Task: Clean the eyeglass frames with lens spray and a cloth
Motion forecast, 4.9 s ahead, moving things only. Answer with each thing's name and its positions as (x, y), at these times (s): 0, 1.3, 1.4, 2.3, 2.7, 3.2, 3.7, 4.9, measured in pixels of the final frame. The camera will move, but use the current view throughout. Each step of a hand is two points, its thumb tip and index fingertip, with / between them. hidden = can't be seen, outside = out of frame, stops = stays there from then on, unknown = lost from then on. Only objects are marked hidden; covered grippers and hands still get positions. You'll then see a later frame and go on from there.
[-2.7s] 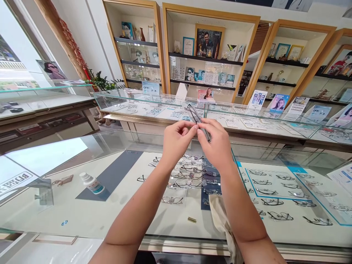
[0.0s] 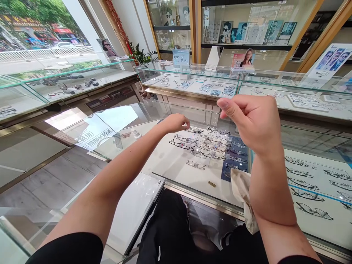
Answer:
light metal-framed eyeglasses: hidden (236, 134) (235, 134) (233, 132) (235, 130) (237, 126) (237, 133) (232, 129)
left hand: (187, 128)/(187, 129) (235, 137)/(230, 138) (235, 137)/(229, 137) (234, 138)/(229, 138) (229, 134)/(226, 135) (226, 132)/(223, 134) (237, 138)/(232, 140) (221, 125)/(217, 126)
right hand: (218, 101)/(224, 121) (243, 130)/(241, 131) (242, 130)/(243, 130) (236, 134)/(236, 136) (242, 133)/(240, 135) (253, 133)/(251, 133) (237, 134)/(236, 137) (245, 135)/(252, 131)

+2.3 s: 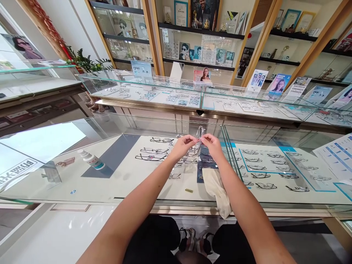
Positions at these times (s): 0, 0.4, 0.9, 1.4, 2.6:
left hand: (200, 142)/(196, 142) (196, 139)/(193, 141) (193, 137)/(191, 140) (202, 141)/(199, 143) (187, 132)/(185, 134)
right hand: (201, 138)/(202, 140) (206, 136)/(205, 138) (214, 135)/(213, 136) (202, 138)/(202, 141) (209, 137)/(213, 133)

